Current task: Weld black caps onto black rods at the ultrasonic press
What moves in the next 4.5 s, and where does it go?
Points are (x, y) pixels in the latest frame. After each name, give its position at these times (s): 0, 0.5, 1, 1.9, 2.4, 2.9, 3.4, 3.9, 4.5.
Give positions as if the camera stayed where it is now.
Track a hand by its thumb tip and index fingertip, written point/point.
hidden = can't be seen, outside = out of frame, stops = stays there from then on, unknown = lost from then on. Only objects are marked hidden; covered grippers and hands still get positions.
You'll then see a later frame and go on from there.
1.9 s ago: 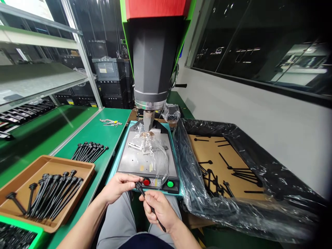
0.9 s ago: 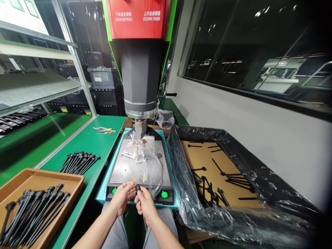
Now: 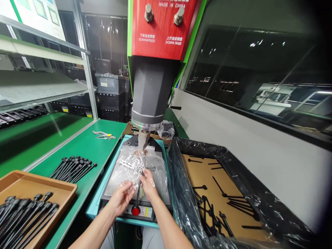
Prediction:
black plastic rod: (139, 190) (143, 166) (143, 160) (139, 163) stops
clear plastic film: (137, 166) (144, 166) (143, 163) (140, 168) (141, 166) (145, 166) stops
left hand: (132, 184)/(129, 183) (134, 178)/(131, 178) (133, 175)/(130, 175) (135, 183)/(132, 184) (134, 184)/(131, 184) (119, 205)/(115, 211) (116, 207)/(113, 216) (123, 230)/(118, 234) (130, 182)/(124, 176)
right hand: (140, 175)/(142, 170) (144, 159)/(143, 153) (142, 153)/(141, 150) (148, 166)/(151, 158) (143, 184)/(145, 173) (156, 223)/(154, 228) (160, 214)/(157, 216) (155, 225)/(152, 230) (157, 198)/(159, 191)

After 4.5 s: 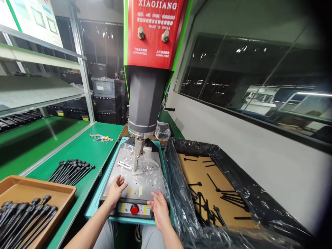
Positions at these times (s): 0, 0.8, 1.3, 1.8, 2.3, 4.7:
black plastic rod: (136, 164) (138, 162) (140, 161) (129, 216) (92, 214) hidden
small black cap: hidden hidden hidden (133, 192) (101, 193) hidden
clear plastic film: (143, 166) (140, 168) (138, 159) (142, 169) stops
left hand: (128, 181)/(123, 175) (131, 174)/(129, 174) (129, 165)/(127, 165) (124, 171)/(123, 172) (94, 216)/(94, 217) (79, 226)/(78, 215)
right hand: (155, 195)/(156, 189) (140, 160)/(141, 153) (139, 152)/(139, 151) (133, 190)/(132, 193) (116, 201)/(117, 192) (190, 189)/(193, 188)

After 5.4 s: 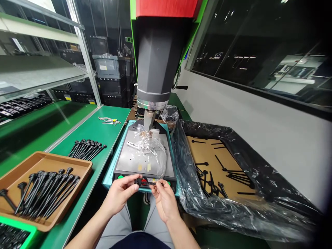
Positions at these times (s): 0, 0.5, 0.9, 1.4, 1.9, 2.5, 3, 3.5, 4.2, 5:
black plastic rod: (151, 183) (151, 184) (146, 198) (150, 170) (152, 154) (150, 141) (149, 140) (148, 141) (145, 143) (145, 143)
small black cap: (137, 181) (138, 182) (141, 183) (151, 159) (152, 145) hidden hidden hidden hidden hidden
clear plastic film: (151, 149) (151, 149) (151, 149) (151, 149) (145, 148) (151, 144) (150, 142) (149, 144) stops
left hand: (139, 186)/(141, 175) (139, 187)/(141, 175) (140, 183)/(143, 177) (137, 158)/(133, 157) (139, 155)/(136, 156) (140, 152)/(136, 152) (139, 151)/(137, 152) (138, 152)/(135, 153) (136, 158)/(133, 159) (128, 181)/(125, 187)
right hand: (158, 182)/(160, 182) (159, 185)/(162, 186) (142, 191)/(139, 188) (149, 160)/(150, 160) (151, 146)/(151, 144) (148, 135)/(148, 132) (147, 133)/(148, 133) (148, 135)/(151, 132) (150, 176)/(147, 172) (166, 185)/(163, 188)

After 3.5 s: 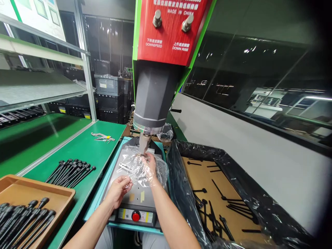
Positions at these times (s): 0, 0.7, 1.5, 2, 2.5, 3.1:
left hand: (131, 179)/(127, 180) (127, 186)/(125, 186) (116, 216)/(111, 225) (119, 240)/(111, 248) (127, 186)/(123, 181) (131, 182)/(129, 180)
right hand: (143, 157)/(146, 154) (143, 209)/(139, 203) (161, 222)/(158, 226) (140, 231)/(139, 235) (147, 189)/(147, 181) (145, 170)/(146, 162)

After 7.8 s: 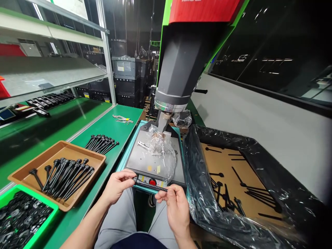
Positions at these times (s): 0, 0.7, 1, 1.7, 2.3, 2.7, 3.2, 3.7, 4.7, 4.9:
black plastic rod: (153, 188) (153, 199) (154, 198) (154, 198) (153, 193) (155, 188) (158, 164) (161, 146) (157, 145) (156, 145)
small black cap: (135, 179) (142, 189) (144, 187) (145, 186) (147, 180) (155, 170) (159, 152) (163, 137) hidden hidden
left hand: (134, 181)/(135, 176) (141, 191)/(143, 187) (141, 188)/(146, 184) (142, 187)/(147, 182) (146, 183)/(150, 176) (146, 165)/(143, 160) (154, 153)/(151, 153) (156, 150)/(153, 150) (154, 151)/(151, 152) (153, 153)/(151, 154)
right hand: (170, 189)/(167, 191) (148, 197)/(146, 203) (149, 194)/(146, 200) (150, 192)/(148, 199) (150, 185)/(147, 189) (156, 168)/(153, 169) (161, 153)/(161, 150) (160, 138)/(161, 135) unknown

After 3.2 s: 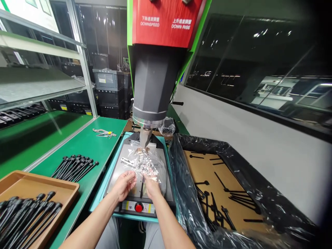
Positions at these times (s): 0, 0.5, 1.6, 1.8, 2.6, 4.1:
black plastic rod: (142, 185) (144, 163) (141, 161) stops
small black cap: (142, 171) (146, 153) hidden hidden hidden hidden
left hand: (136, 173)/(133, 173) (137, 170)/(135, 170) (136, 171)/(134, 171) (136, 173)/(133, 174) (118, 205)/(115, 211) (133, 181)/(130, 176)
right hand: (144, 172)/(144, 167) (142, 154)/(144, 150) unknown

